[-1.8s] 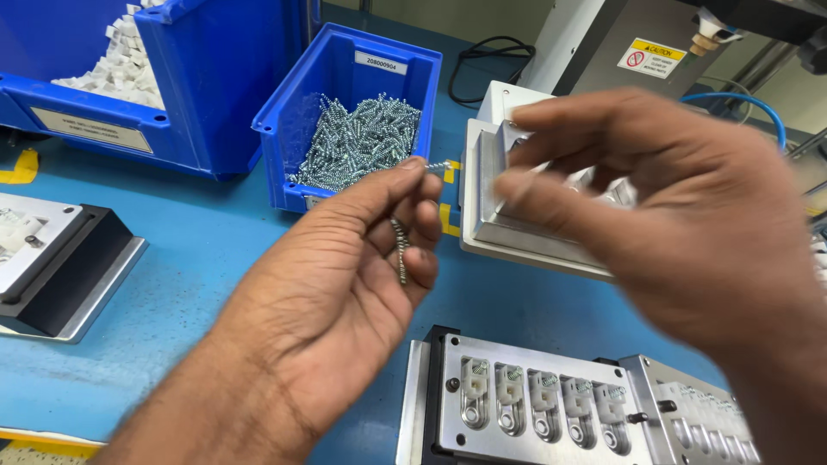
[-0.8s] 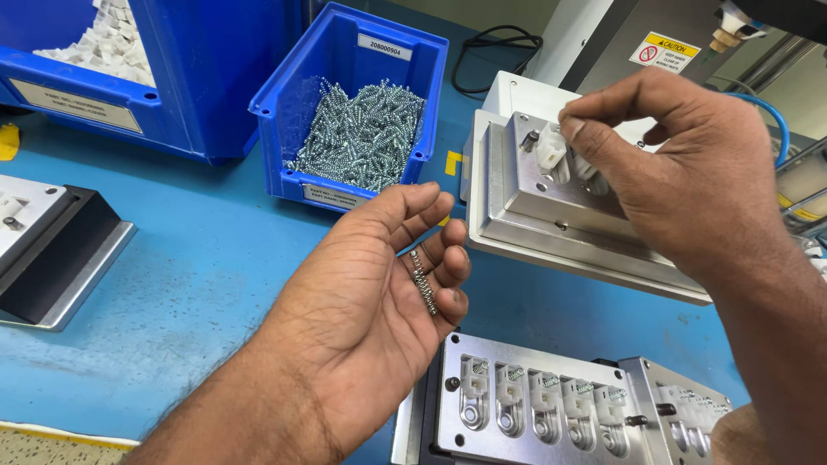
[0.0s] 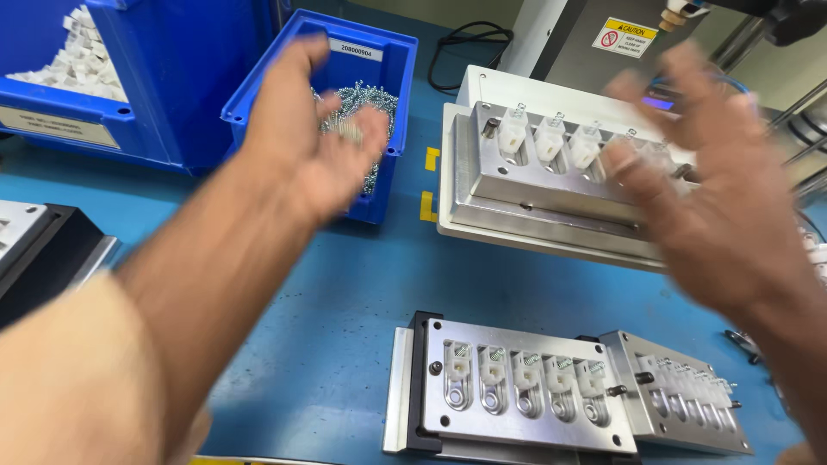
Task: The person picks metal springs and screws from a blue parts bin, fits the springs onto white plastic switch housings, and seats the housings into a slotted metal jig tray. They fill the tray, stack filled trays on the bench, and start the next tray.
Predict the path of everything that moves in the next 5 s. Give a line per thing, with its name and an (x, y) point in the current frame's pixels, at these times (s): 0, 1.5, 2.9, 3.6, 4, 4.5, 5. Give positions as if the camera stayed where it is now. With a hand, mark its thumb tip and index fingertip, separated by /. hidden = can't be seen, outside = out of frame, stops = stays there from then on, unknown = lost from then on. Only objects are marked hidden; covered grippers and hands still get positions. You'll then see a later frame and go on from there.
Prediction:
small white plastic cap: hidden hidden hidden (770, 335) (770, 335) (718, 363) (679, 383)
left hand: (320, 42)/(337, 86) (222, 26)/(207, 5) unknown
right hand: (610, 155)/(678, 44) outside/(281, 414) (601, 436)/(577, 379) (797, 352)/(744, 325) (787, 349)/(758, 329) (726, 411)/(691, 396) (702, 386)/(674, 381)

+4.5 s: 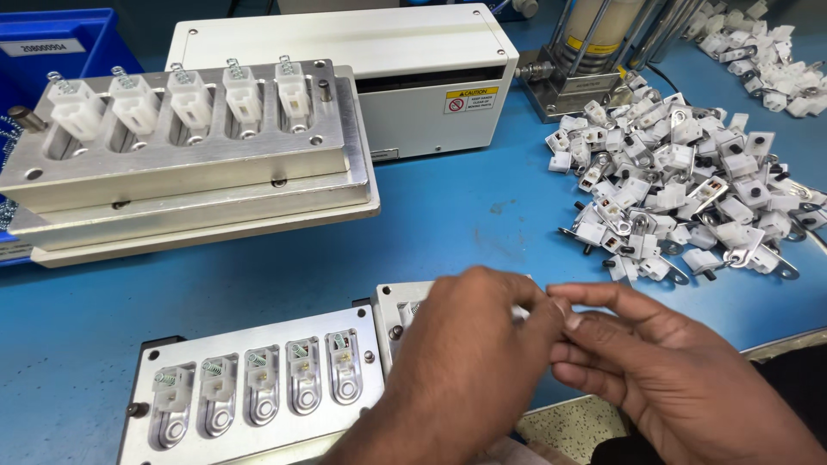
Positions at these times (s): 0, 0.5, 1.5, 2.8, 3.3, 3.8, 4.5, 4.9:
handful of white plastic caps: (463, 272) (464, 272) (434, 271) hidden (423, 295) hidden hidden hidden
small white plastic cap: (562, 263) (550, 290) (535, 299) stops
small white plastic cap: hidden hidden hidden (529, 314) (512, 295) (516, 299) hidden hidden
left hand: (556, 311)/(549, 328) (462, 241)/(485, 237) (437, 235)/(468, 227) (515, 308)/(520, 337) (449, 255)/(459, 275) (442, 233)/(449, 271) (458, 211)/(473, 258) (471, 218)/(494, 242)
right hand: (582, 308)/(561, 299) (573, 285)/(555, 286) (529, 268)/(540, 248) (558, 318)/(537, 322) (538, 280)/(523, 294) (518, 292)/(545, 284) (495, 248)/(487, 227) (520, 234)/(504, 220)

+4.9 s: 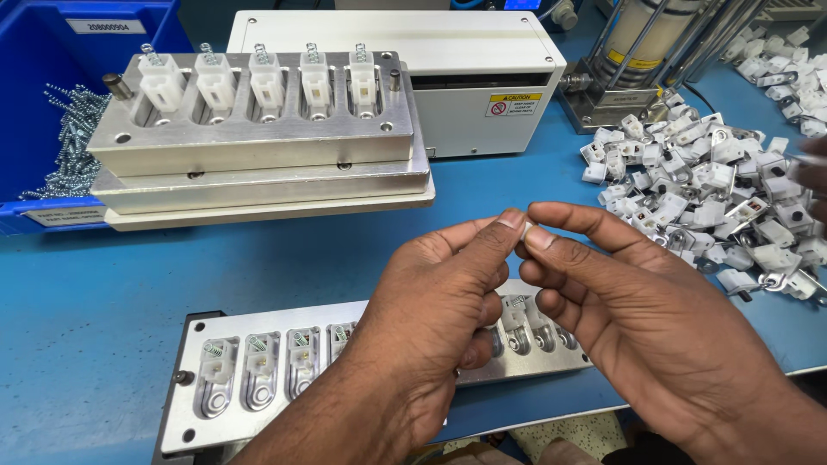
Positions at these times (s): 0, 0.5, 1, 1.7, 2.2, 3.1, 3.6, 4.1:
handful of white plastic caps: hidden (442, 299) hidden hidden hidden (380, 295) (393, 309) (396, 308)
small white plastic cap: (526, 231) (570, 264) (514, 299) hidden hidden hidden hidden (522, 313)
small white plastic cap: hidden hidden hidden hidden hidden hidden (407, 233) (273, 267)
left hand: (514, 219)/(531, 245) (443, 238)/(478, 243) (448, 215)/(464, 244) (484, 223)/(508, 268) (487, 226)/(496, 285) (391, 235)/(404, 230) (412, 253)/(429, 260) (396, 262)/(429, 265)
right hand: (557, 239)/(538, 226) (586, 259)/(569, 260) (536, 288)/(529, 296) (504, 272)/(489, 232) (532, 249)/(503, 239) (515, 280)/(504, 290) (503, 285)/(512, 289) (501, 296)/(530, 286)

